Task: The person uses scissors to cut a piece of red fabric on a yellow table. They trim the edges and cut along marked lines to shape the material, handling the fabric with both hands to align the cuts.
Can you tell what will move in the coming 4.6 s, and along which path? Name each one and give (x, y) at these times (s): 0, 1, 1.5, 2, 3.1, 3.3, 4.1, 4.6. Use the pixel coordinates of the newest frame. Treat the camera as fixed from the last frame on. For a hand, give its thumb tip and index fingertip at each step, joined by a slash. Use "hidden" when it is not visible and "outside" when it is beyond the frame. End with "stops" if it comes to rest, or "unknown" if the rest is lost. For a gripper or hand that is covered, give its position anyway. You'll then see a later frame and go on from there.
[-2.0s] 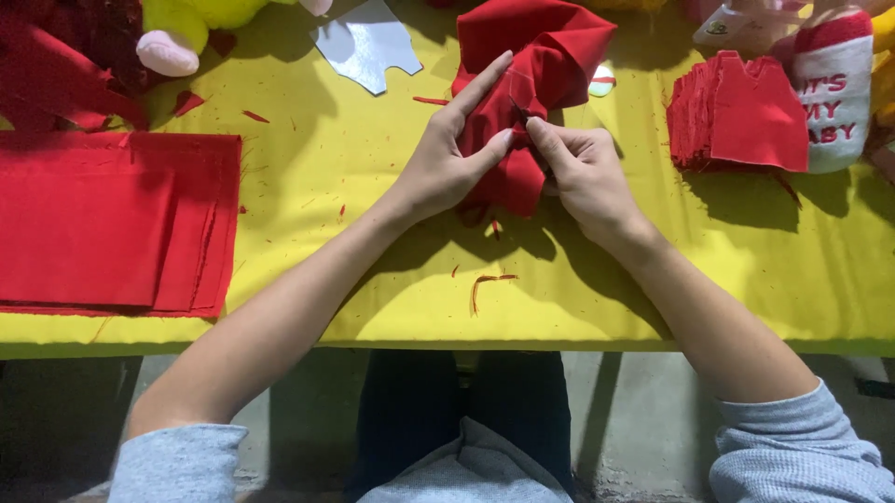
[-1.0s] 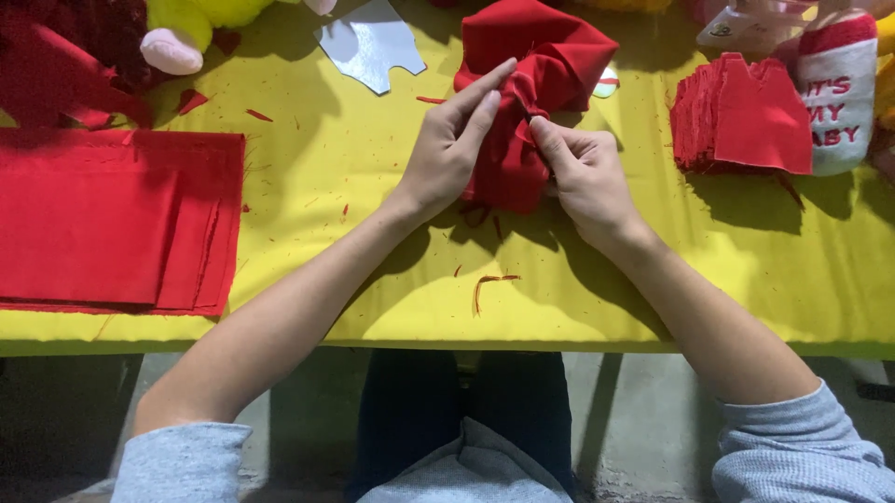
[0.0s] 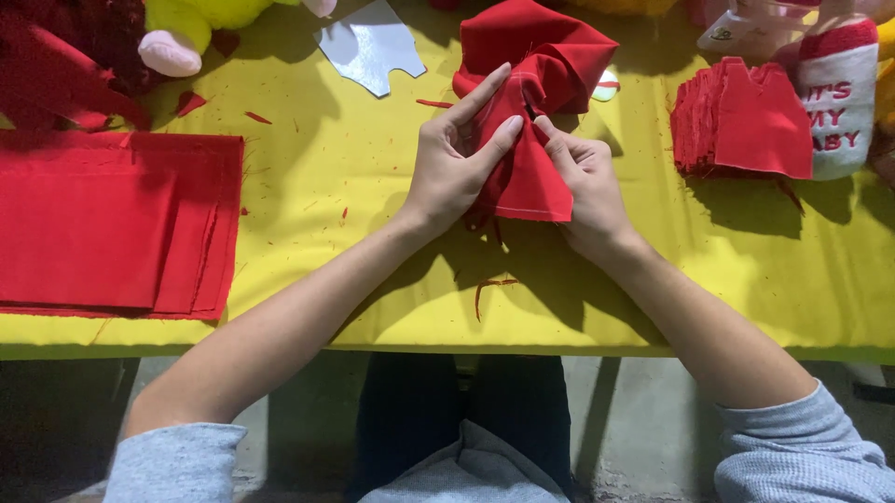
small dark scissors: (533, 116) (538, 111) (541, 109) (542, 107) (537, 142) (536, 144) (528, 133) (527, 132)
left hand: (519, 122)/(508, 64) (526, 130)/(516, 68) (529, 134)/(517, 69) (529, 137)/(520, 72) (499, 120)/(504, 86) (498, 123)/(505, 83) (508, 140)/(514, 91) (509, 142)/(513, 89)
right hand: (544, 132)/(517, 136) (548, 125)/(518, 132) (549, 120)/(523, 141) (550, 122)/(525, 134) (540, 125)/(566, 182) (536, 130)/(565, 182) (532, 132)/(572, 179) (532, 134)/(558, 180)

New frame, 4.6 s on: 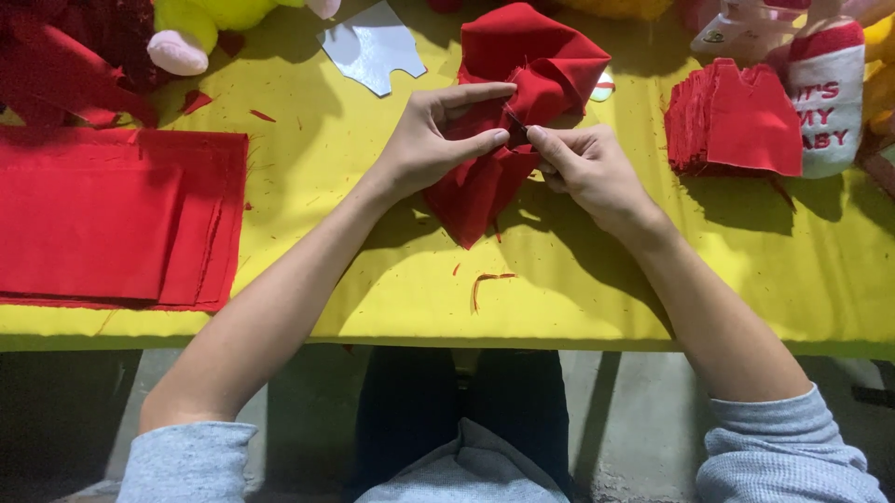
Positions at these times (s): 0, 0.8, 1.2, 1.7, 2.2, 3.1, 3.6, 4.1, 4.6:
bunched piece of red fabric: (520, 106) (519, 108) (520, 108) (516, 112) (519, 111) (517, 97) (512, 88) stops
small dark scissors: (524, 130) (523, 128) (525, 126) (547, 133) (567, 139) (542, 132) (551, 124) (516, 136) (520, 135)
left hand: (507, 140)/(511, 88) (512, 143)/(516, 91) (512, 140)/(518, 79) (515, 166)/(523, 98) (499, 159)/(503, 58) (475, 114)/(488, 41) (497, 119)/(490, 93) (489, 103)/(482, 90) (483, 95)/(485, 97)
right hand: (530, 132)/(555, 176) (529, 131)/(526, 169) (532, 130)/(541, 170) (565, 107)/(528, 120) (528, 138)/(538, 138) (518, 130)/(525, 145) (522, 126)/(547, 80) (519, 133)/(503, 144) (522, 131)/(501, 146)

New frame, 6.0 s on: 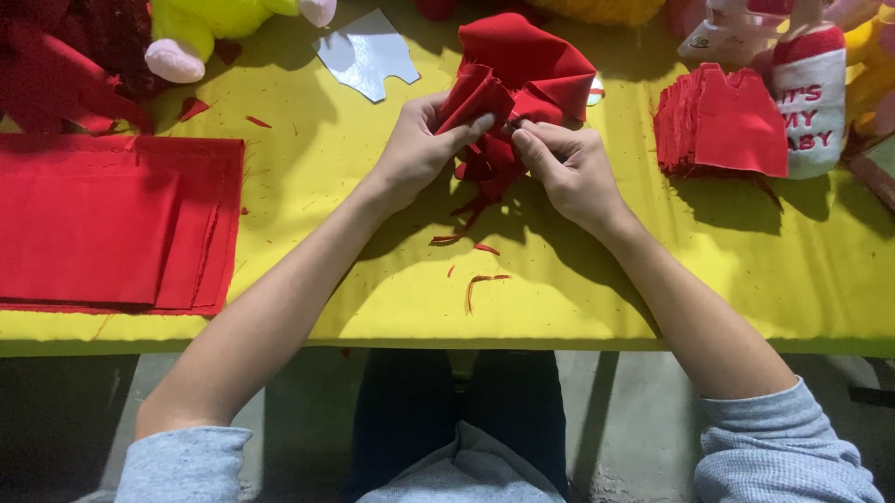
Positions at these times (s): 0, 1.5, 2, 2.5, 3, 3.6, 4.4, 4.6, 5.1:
left hand: (493, 120)/(499, 111) (517, 130)/(509, 133) (522, 136)/(512, 139) (494, 114)/(502, 110) (510, 122)/(511, 120) (513, 127)/(509, 124) (485, 106)/(477, 92) (490, 117)/(480, 99) (496, 120)/(486, 101)
right hand: (517, 133)/(530, 171) (520, 129)/(511, 161) (518, 128)/(509, 164) (520, 128)/(520, 164) (519, 127)/(512, 168) (522, 124)/(515, 166) (516, 133)/(506, 152) (514, 136)/(503, 147) (514, 134)/(512, 162)

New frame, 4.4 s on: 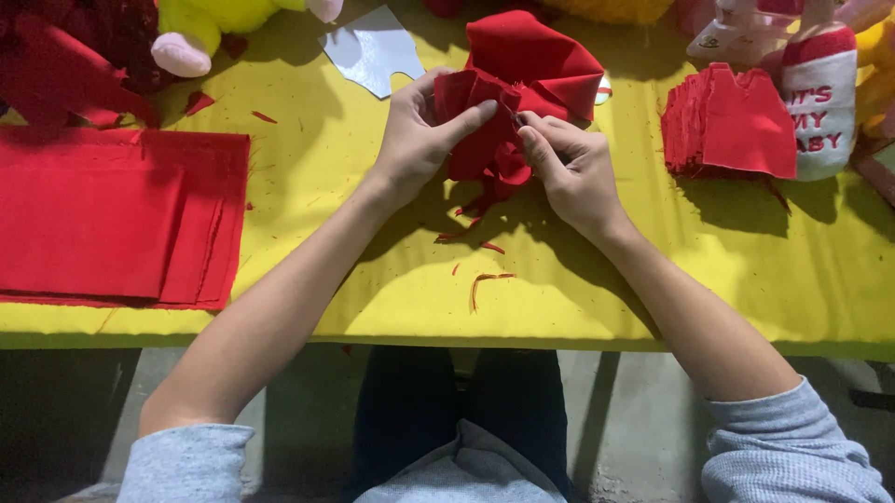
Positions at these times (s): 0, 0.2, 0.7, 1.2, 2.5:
left hand: (493, 104)/(484, 89) (498, 114)/(488, 97) (503, 118)/(493, 99) (508, 123)/(502, 105) (501, 113)/(509, 108)

